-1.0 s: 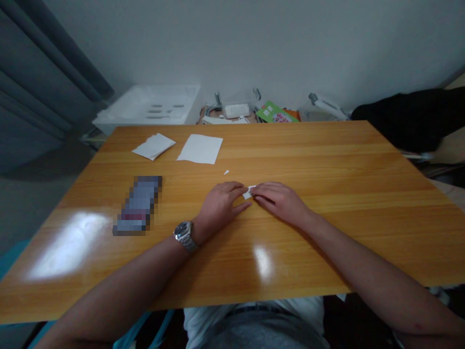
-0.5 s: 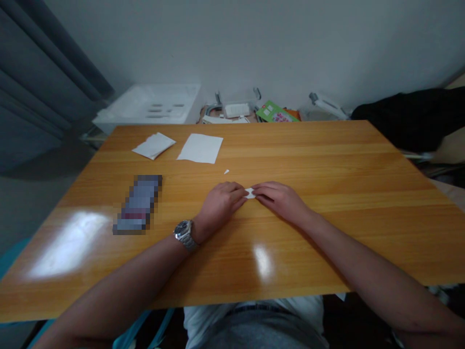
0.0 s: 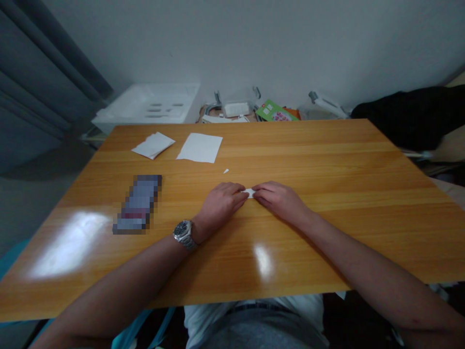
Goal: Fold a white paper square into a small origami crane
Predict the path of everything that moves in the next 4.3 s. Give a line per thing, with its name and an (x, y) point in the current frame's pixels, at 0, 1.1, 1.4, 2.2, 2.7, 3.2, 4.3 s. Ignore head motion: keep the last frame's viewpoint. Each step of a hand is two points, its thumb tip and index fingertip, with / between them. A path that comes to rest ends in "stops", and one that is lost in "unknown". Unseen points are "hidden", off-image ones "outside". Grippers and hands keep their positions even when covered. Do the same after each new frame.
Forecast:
small folded white origami paper: (250, 193) (250, 193) (250, 193) (253, 194) (251, 194) (250, 194) (243, 185)
left hand: (247, 200)/(247, 197) (251, 213)/(255, 196) (251, 213)/(254, 198) (250, 214)/(257, 198) (245, 216)/(254, 198) (241, 210)/(250, 201) (240, 189)/(241, 184)
right hand: (257, 197)/(254, 198) (252, 209)/(247, 185) (255, 207)/(252, 184) (262, 202)/(255, 177) (257, 211)/(251, 186) (256, 210)/(251, 187) (249, 190)/(244, 188)

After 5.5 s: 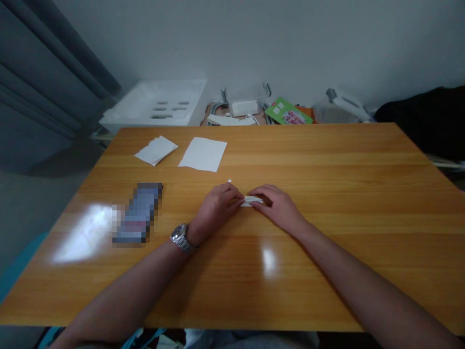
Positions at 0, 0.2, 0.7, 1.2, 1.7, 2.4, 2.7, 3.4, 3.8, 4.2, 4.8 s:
right hand: (252, 203)/(249, 198) (253, 201)/(251, 202) (253, 200)/(252, 202) (253, 201)/(253, 203) (256, 201)/(255, 202) (259, 199)/(259, 202) (259, 198)/(260, 201) (256, 205)/(252, 203) stops

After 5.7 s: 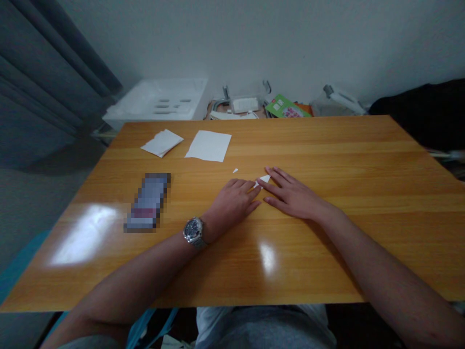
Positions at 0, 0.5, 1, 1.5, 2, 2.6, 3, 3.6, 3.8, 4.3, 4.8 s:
left hand: (260, 203)/(261, 188) (259, 202)/(260, 190) (259, 203)/(260, 190) (259, 203)/(260, 189) (260, 200)/(262, 189) (254, 191)/(253, 182) (255, 191)/(255, 182) (254, 192)/(254, 183) (255, 192)/(255, 184) (257, 191)/(256, 187) (256, 191)/(256, 191)
right hand: (267, 200)/(259, 181) (269, 191)/(263, 174) (270, 189)/(264, 171) (269, 188)/(266, 170) (268, 188)/(259, 182) (259, 194)/(256, 183) (259, 193)/(258, 181) (261, 193)/(257, 183) (260, 193)/(259, 184) (262, 191)/(260, 189) (261, 193)/(257, 189)

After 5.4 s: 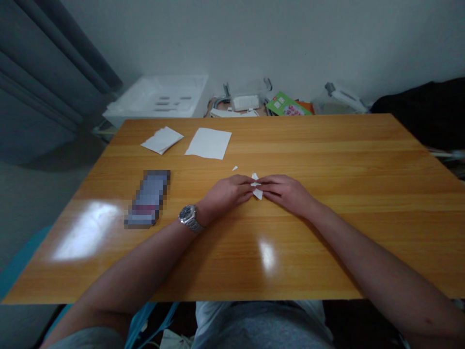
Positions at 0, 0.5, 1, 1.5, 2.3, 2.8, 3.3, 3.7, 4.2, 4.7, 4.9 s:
right hand: (262, 192)/(254, 190) (266, 192)/(254, 183) (266, 192)/(254, 183) (266, 192)/(254, 184) (266, 192)/(255, 184) (266, 192)/(256, 182) (268, 187)/(259, 179) (267, 189)/(259, 186) (266, 190)/(258, 189) (266, 187)/(262, 187) (267, 186)/(264, 187)

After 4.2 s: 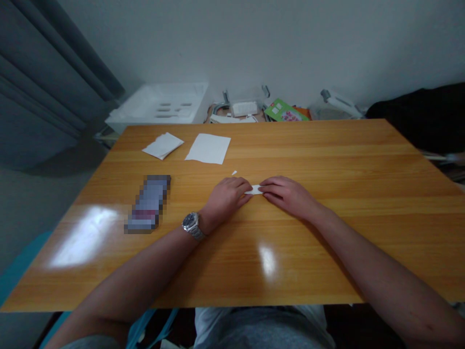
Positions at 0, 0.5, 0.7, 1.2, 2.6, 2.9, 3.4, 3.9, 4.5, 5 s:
right hand: (265, 195)/(258, 194) (266, 192)/(262, 191) (266, 190)/(263, 191) (269, 186)/(266, 187) (261, 189)/(261, 188) (259, 191)/(260, 187) (260, 192)/(258, 184) (260, 192)/(258, 183) (259, 193)/(260, 187) (261, 193)/(260, 190)

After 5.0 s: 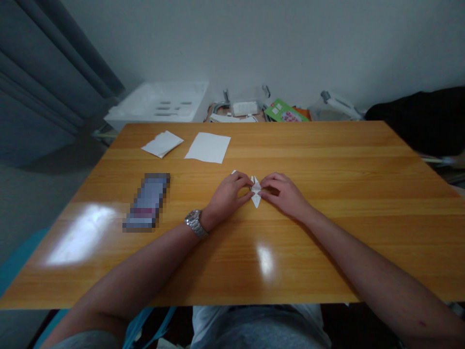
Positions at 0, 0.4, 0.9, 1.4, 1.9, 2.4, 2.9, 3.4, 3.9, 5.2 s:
left hand: (253, 192)/(254, 187) (254, 193)/(254, 193) (255, 198)/(257, 193) (253, 199)/(257, 196) (245, 197)/(256, 189) (247, 198)/(256, 189) (247, 203)/(257, 194) (247, 202)/(257, 195) (248, 202)/(259, 194) (256, 189)/(252, 187)
right hand: (259, 192)/(259, 190) (259, 193)/(258, 193) (261, 197)/(255, 197) (262, 198)/(256, 198) (267, 195)/(255, 190) (267, 197)/(254, 190) (266, 200)/(256, 190) (267, 202)/(257, 191) (265, 191)/(258, 189) (258, 195)/(259, 189)

